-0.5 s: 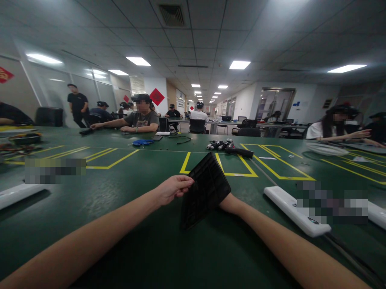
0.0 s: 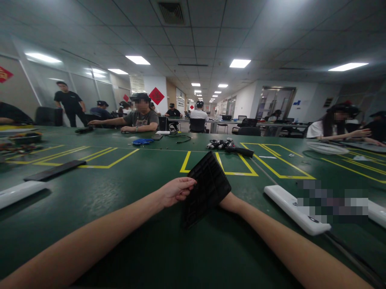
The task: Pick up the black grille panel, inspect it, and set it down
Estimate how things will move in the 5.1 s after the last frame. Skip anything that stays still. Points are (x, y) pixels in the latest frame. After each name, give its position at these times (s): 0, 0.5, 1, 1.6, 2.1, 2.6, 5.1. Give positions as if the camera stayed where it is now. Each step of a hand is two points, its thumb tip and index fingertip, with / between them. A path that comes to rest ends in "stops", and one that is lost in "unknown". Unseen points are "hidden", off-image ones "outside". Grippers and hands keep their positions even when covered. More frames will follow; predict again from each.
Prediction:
black grille panel: (205, 189) (204, 189) (202, 190) (203, 190) (184, 165) (133, 169) (140, 168)
small black part with white label: hidden hidden hidden hidden (214, 173) (234, 173) (232, 174)
left hand: (196, 184)/(194, 184) (196, 184)/(193, 184) (193, 185)/(193, 185) (193, 183)/(191, 182) (175, 170)/(171, 169) (139, 169)/(129, 172) (143, 169)/(135, 173)
right hand: (206, 193)/(198, 185) (205, 192)/(197, 183) (202, 194)/(197, 184) (203, 193)/(196, 183) (213, 179)/(211, 170) (233, 177)/(237, 170) (232, 176)/(233, 170)

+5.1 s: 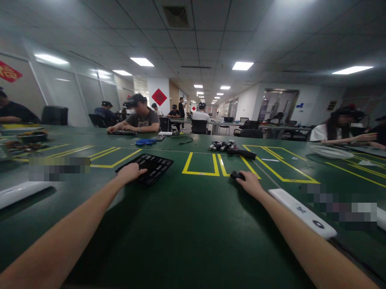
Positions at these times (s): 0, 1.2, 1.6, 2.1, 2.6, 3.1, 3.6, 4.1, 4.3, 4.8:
black grille panel: (147, 169) (210, 192) (210, 192) (211, 192) (211, 192) (211, 192) (208, 194) (157, 176) (144, 171) (143, 172)
left hand: (150, 169)/(142, 173) (195, 179)/(193, 185) (198, 185)/(195, 186) (199, 188)/(199, 189) (199, 188)/(199, 189) (193, 181)/(192, 182) (199, 191)/(196, 184) unknown
right hand: (238, 178)/(238, 173) (210, 194)/(203, 183) (209, 194)/(201, 183) (209, 195)/(203, 183) (210, 194)/(204, 184) (207, 195)/(201, 183) (207, 195)/(200, 184) (238, 178)/(238, 174) (235, 177)/(239, 171) (200, 204)/(200, 191)

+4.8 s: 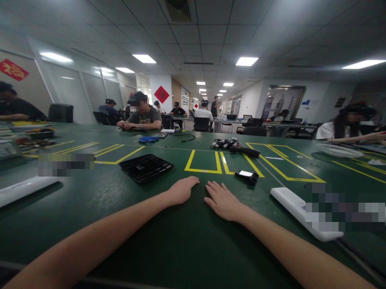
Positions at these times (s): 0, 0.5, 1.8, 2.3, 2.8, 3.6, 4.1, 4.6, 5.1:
black grille panel: (146, 168) (146, 168) (191, 161) (217, 187) (213, 187) stops
small black part with white label: (246, 177) (246, 177) (223, 176) hidden hidden hidden hidden hidden hidden
left hand: (193, 188)/(202, 185) (193, 185)/(190, 182) (186, 164)/(184, 167) (207, 189)/(203, 180) (190, 173)/(192, 171) (196, 188)/(200, 189) (201, 182)/(197, 186) (194, 177)/(194, 177) (203, 193)/(202, 181)
right hand: (203, 200)/(202, 188) (239, 171)/(242, 163) (224, 182)/(222, 171) (213, 192)/(206, 181) (212, 190)/(205, 178) stops

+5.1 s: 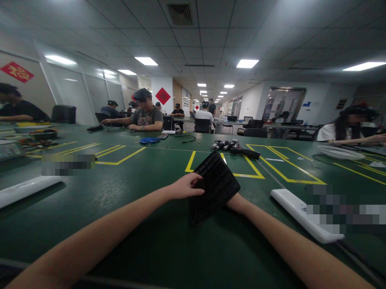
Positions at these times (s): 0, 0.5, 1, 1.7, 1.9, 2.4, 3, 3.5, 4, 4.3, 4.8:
black grille panel: (213, 187) (163, 159) (148, 168) (149, 168) (149, 168) (149, 168) (150, 168) (171, 163) (209, 179) (214, 187) (214, 188)
small black part with white label: hidden (238, 171) (246, 179) (246, 179) (246, 179) (242, 176) (242, 176) (234, 175) (223, 185) hidden hidden
left hand: (204, 193)/(203, 182) (163, 162)/(155, 166) (157, 162)/(156, 163) (200, 187)/(199, 173) (213, 211)/(214, 189) (197, 183)/(193, 180) (155, 160)/(150, 165) (166, 166)/(159, 170) (204, 180)/(201, 179) (205, 189)/(203, 182) (196, 181)/(197, 180)
right hand: (211, 190)/(204, 179) (239, 175)/(239, 170) (240, 174)/(246, 166) (206, 195)/(209, 183) (215, 187)/(217, 176) (243, 178)/(246, 173) (243, 179)/(245, 176) (234, 179)/(234, 171) (214, 192)/(210, 179) (211, 192)/(203, 183) (211, 192)/(203, 181)

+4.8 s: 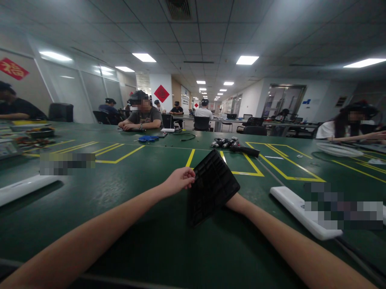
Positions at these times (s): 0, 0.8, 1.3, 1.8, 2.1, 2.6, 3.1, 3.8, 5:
black grille panel: (213, 186) (211, 186) (209, 186) (210, 186) (210, 186) (211, 186) (209, 174) (160, 166) (159, 167)
left hand: (195, 180)/(195, 178) (195, 186)/(199, 185) (198, 182)/(197, 184) (198, 183)/(198, 179) (199, 183)/(199, 182) (197, 178)/(195, 177) (196, 177)/(192, 173) (172, 160)/(173, 160) (212, 211)/(211, 191)

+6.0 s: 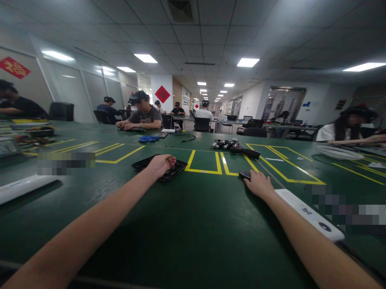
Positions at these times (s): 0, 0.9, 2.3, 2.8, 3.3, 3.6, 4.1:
black grille panel: (160, 168) (193, 159) (218, 189) stops
small black part with white label: (245, 175) (232, 175) hidden hidden hidden hidden hidden
right hand: (246, 178)/(250, 173) (230, 182)/(228, 171) unknown

